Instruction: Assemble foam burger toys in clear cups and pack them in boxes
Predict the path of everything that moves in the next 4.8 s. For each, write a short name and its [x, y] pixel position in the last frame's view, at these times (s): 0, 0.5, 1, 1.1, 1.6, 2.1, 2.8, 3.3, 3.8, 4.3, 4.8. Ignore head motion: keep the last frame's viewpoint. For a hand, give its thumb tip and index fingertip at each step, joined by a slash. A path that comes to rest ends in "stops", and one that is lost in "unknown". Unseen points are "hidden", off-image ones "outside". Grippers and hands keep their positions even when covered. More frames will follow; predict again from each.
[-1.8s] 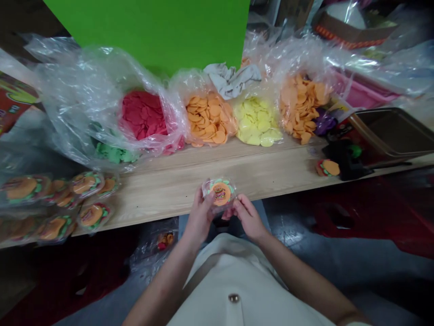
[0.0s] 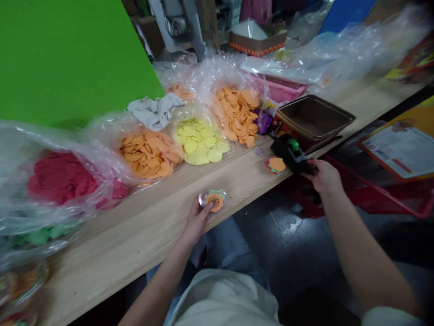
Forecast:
foam burger in clear cup: [214, 201] [212, 200] [189, 199] [190, 198] [175, 213] [162, 211] [122, 267] [47, 301] [38, 302] stops
foam burger in clear cup: [276, 165] [276, 165] [276, 165] [276, 165] [276, 165] [276, 165] hidden hidden [275, 164] [255, 170] [221, 186]
clear plastic cup lid: hidden hidden hidden hidden hidden hidden hidden hidden hidden [233, 155] [211, 168]
left hand: [211, 203]/[209, 195] [211, 202]/[209, 194] [174, 201]/[183, 193] [173, 203]/[181, 195] [157, 218]/[166, 209] [145, 225]/[150, 213] [82, 288]/[96, 278] [65, 317]/[42, 315] unknown
right hand: [311, 162]/[311, 162] [312, 165]/[311, 167] [293, 178]/[291, 179] [261, 195]/[261, 187] [185, 229]/[195, 196] [184, 236]/[186, 233] [138, 282]/[139, 272] [165, 288]/[164, 290] [264, 175]/[291, 155] [244, 177]/[264, 158] [215, 160]/[216, 164]

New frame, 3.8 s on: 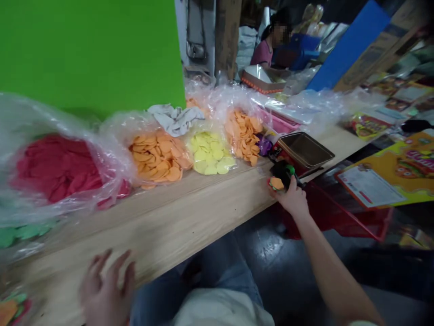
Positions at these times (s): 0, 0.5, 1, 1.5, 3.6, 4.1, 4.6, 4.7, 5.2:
foam burger in clear cup: [276, 184] [257, 187] [226, 199] [216, 208] [197, 255] [195, 266] [192, 251] [193, 251] [201, 321]
clear plastic cup lid: hidden [242, 170] [220, 180] [219, 185] [203, 256] [193, 272] [190, 255] [190, 255] outside
right hand: [269, 192]/[292, 177] [251, 192]/[269, 177] [226, 173]/[225, 176] [226, 187]/[227, 182] [219, 244]/[223, 255] [203, 252]/[207, 261] [208, 259]/[206, 265] [209, 258]/[206, 264] [207, 319]/[213, 317]

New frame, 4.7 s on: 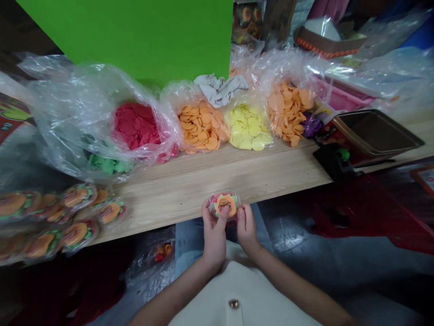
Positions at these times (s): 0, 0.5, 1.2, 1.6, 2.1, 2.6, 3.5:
foam burger in clear cup: [224, 205] [227, 252] [225, 257] [221, 236] [244, 192] [253, 180] [254, 180]
clear plastic cup lid: [224, 204] [227, 254] [225, 258] [220, 237] [244, 191] [253, 179] [253, 179]
left hand: [227, 209]/[215, 198] [222, 244]/[226, 241] [228, 248]/[231, 247] [217, 235]/[217, 219] [243, 195]/[236, 186] [250, 179]/[249, 176] [251, 178]/[249, 176]
right hand: [239, 210]/[236, 214] [234, 249]/[239, 251] [234, 258]/[234, 259] [233, 231]/[235, 238] [251, 204]/[247, 208] [358, 160]/[357, 162] [348, 169]/[346, 173]

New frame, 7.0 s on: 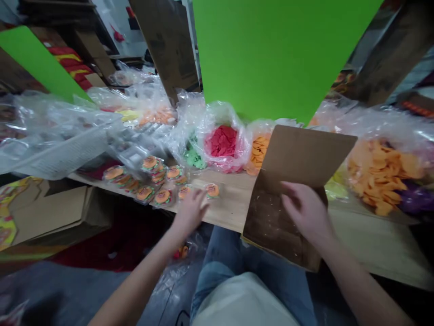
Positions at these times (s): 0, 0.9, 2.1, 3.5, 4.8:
foam burger in clear cup: [184, 193] hidden [273, 193] stops
foam burger in clear cup: [212, 190] [286, 195] [296, 201] stops
cardboard display box: [288, 204] [295, 192] stops
foam burger in clear cup: [174, 172] [174, 172] [174, 172] [211, 199] hidden
clear plastic cup lid: [212, 189] [286, 195] [296, 201] stops
right hand: [279, 200]/[280, 184] [297, 202]/[294, 188] [300, 240]/[291, 234] [220, 201]/[215, 179] [250, 192]/[242, 188]

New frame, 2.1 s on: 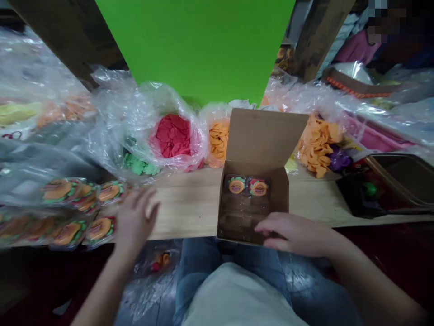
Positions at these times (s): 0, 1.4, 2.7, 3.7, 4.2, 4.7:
foam burger in clear cup: [111, 192] [167, 214] hidden hidden hidden hidden
foam burger in clear cup: [59, 190] [59, 190] [59, 190] [196, 210] [259, 219] [268, 229]
left hand: [163, 202]/[161, 187] [144, 197]/[136, 184] [130, 221]/[130, 203] [86, 196]/[87, 188] unknown
right hand: [265, 237]/[257, 230] [178, 216]/[166, 191] [207, 201]/[199, 198] unknown

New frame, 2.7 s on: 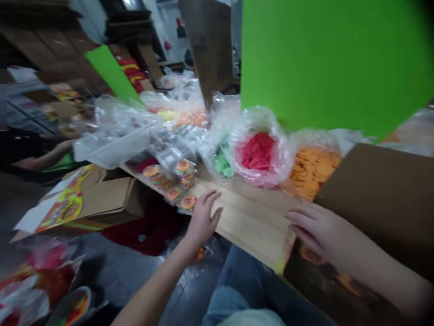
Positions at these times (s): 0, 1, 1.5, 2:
foam burger in clear cup: [184, 167] [270, 229] [352, 288] [372, 312]
left hand: [219, 208]/[222, 194] [191, 175]/[191, 170] unknown

